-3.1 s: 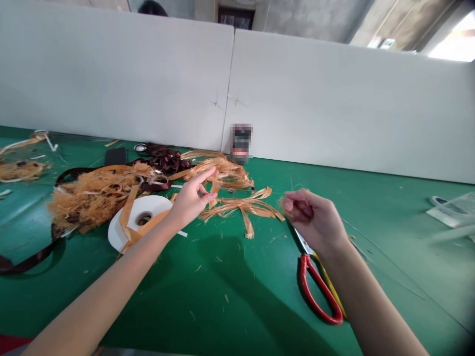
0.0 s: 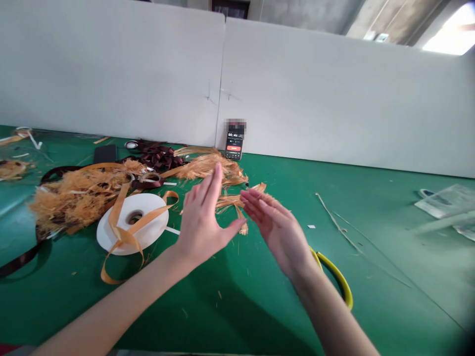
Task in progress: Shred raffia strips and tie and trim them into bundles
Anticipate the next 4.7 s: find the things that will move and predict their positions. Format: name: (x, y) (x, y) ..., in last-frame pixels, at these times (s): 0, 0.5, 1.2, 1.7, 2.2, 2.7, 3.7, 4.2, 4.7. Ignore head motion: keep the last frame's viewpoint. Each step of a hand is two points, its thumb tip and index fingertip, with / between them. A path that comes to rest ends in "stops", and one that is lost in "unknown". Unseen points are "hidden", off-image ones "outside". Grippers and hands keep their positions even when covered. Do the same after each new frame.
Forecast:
scissors with red and yellow handles: (321, 263) (321, 263) (321, 263) (321, 263) (321, 263) (321, 263) (309, 257) hidden hidden
frayed orange raffia strip: (223, 203) (236, 202) (240, 210) (221, 207) (229, 211) (220, 208) (207, 199) (210, 191) (219, 185)
left hand: (240, 213)/(221, 164) (240, 204)/(231, 165) (241, 216)/(224, 176) (221, 203)/(208, 163) (228, 208)/(229, 171) (212, 199)/(205, 159) (207, 195)/(217, 179) (214, 202)/(215, 168) (213, 199)/(231, 168)
right hand: (260, 202)/(253, 191) (243, 220)/(241, 203) (253, 214)/(247, 199) (250, 220)/(238, 212) (243, 221)/(233, 209) (271, 228)/(257, 226) (312, 273)/(319, 267) unknown

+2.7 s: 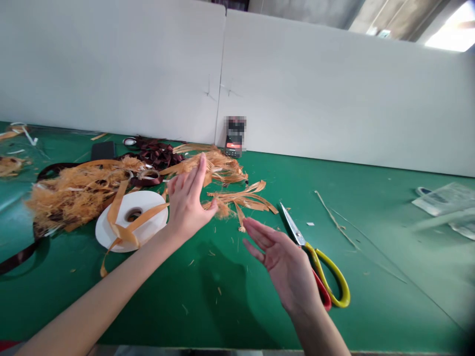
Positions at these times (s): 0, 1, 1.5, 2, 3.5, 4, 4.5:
scissors with red and yellow handles: (309, 252) (309, 254) hidden hidden (283, 246) (316, 261) (318, 264)
frayed orange raffia strip: (220, 206) (207, 197) (210, 188) (219, 182) (228, 184) (216, 180) (238, 189)
left hand: (212, 196)/(205, 156) (207, 192)/(217, 176) (214, 199)/(215, 165) (213, 196)/(232, 165) (222, 199)/(243, 167) (218, 213)/(203, 160) (245, 239)/(232, 173)
right hand: (271, 226)/(257, 223) (311, 269)/(318, 264) unknown

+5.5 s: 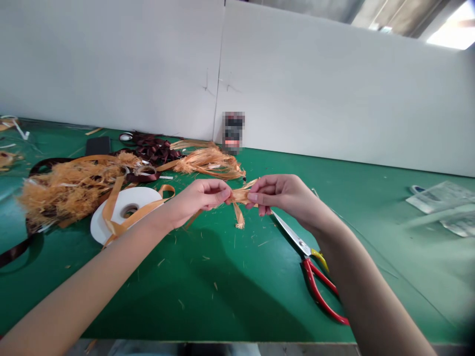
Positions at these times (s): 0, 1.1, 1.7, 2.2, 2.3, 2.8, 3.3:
frayed orange raffia strip: (237, 196) (267, 184) (248, 200) (249, 192) (247, 192) (246, 198) (249, 192)
left hand: (233, 192)/(227, 201) (185, 187)/(182, 197) (252, 196)/(246, 207) (217, 196)/(207, 208) (205, 196)/(198, 205) (192, 197)/(187, 200) (243, 202)/(243, 202)
right hand: (245, 197)/(250, 196) (291, 185)/(289, 184) (253, 193)/(259, 183) (273, 187)/(276, 184) (274, 190)/(277, 188) (278, 188)/(279, 188) (255, 188)/(256, 182)

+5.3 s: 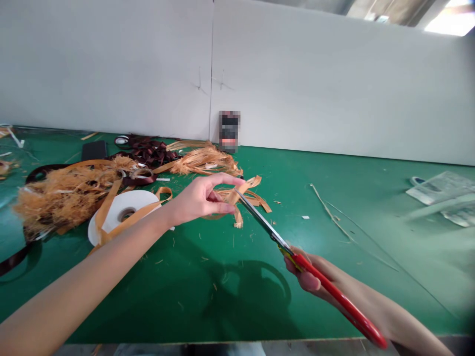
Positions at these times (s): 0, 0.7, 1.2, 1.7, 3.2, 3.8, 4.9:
scissors with red and yellow handles: (295, 257) (294, 257) (295, 258) (308, 249) stops
frayed orange raffia strip: (233, 197) (233, 201) (231, 205) (215, 201) (222, 194) (231, 220) hidden
small bunch of loose raffia strips: (249, 200) (249, 200) (249, 200) (249, 200) (249, 200) (249, 200) (233, 196)
left hand: (237, 211)/(243, 185) (237, 216)/(243, 193) (234, 220)/(241, 193) (218, 211)/(226, 183) (195, 191)/(199, 188) (223, 221)/(237, 207) (206, 195)/(207, 204)
right hand: (294, 269)/(288, 276) (299, 286)/(299, 289) (301, 279)/(304, 299) (313, 256)/(322, 258) (242, 198)/(248, 196) (243, 224)/(236, 222) (253, 192)/(260, 195)

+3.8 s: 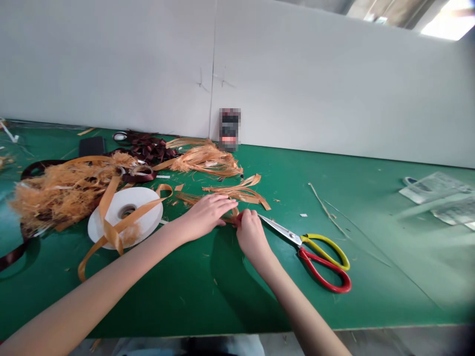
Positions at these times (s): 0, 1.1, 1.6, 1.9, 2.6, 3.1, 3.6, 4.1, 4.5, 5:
small bunch of loose raffia strips: (235, 192) (235, 193) (228, 198) (233, 210) (237, 194) (241, 196) (233, 192) (238, 197) (240, 194) (235, 195)
left hand: (223, 218)/(237, 205) (207, 193)/(208, 202) (199, 193)/(210, 189) (231, 229)/(242, 203) (208, 190)/(214, 183) (230, 201)/(232, 195) (221, 197)/(222, 194) (221, 197)/(222, 196) (214, 192)/(217, 186) (227, 200)/(229, 197)
right hand: (243, 221)/(236, 219) (254, 190)/(261, 193) (231, 215)/(246, 204) (233, 220)/(228, 220) (258, 201)/(262, 198) (251, 203)/(250, 200) (243, 192)/(243, 186) (254, 206)/(257, 202) (266, 191)/(263, 188) (241, 189)/(244, 187)

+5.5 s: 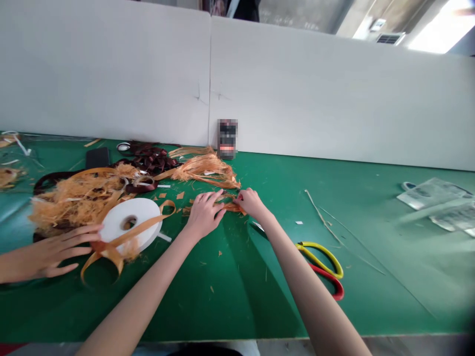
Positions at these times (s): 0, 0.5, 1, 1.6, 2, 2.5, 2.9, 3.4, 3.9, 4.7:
small bunch of loose raffia strips: (231, 205) (233, 206) (236, 210) (230, 209) (234, 221) (227, 221) stops
left hand: (224, 209)/(225, 208) (231, 219)/(224, 201) (225, 197)/(226, 193) (228, 220)/(229, 202) (230, 222)/(229, 212) (206, 202)/(204, 200) (204, 204)/(208, 201) (206, 206)/(211, 204) (223, 193)/(224, 202) (229, 197)/(228, 193)
right hand: (233, 198)/(236, 192) (238, 178)/(237, 182) (236, 184)/(238, 186) (239, 209)/(233, 203) (241, 194)/(242, 194) (239, 187)/(241, 184) (245, 188)/(244, 187) (243, 193)/(244, 190) (231, 200)/(237, 201) (235, 195)/(240, 193)

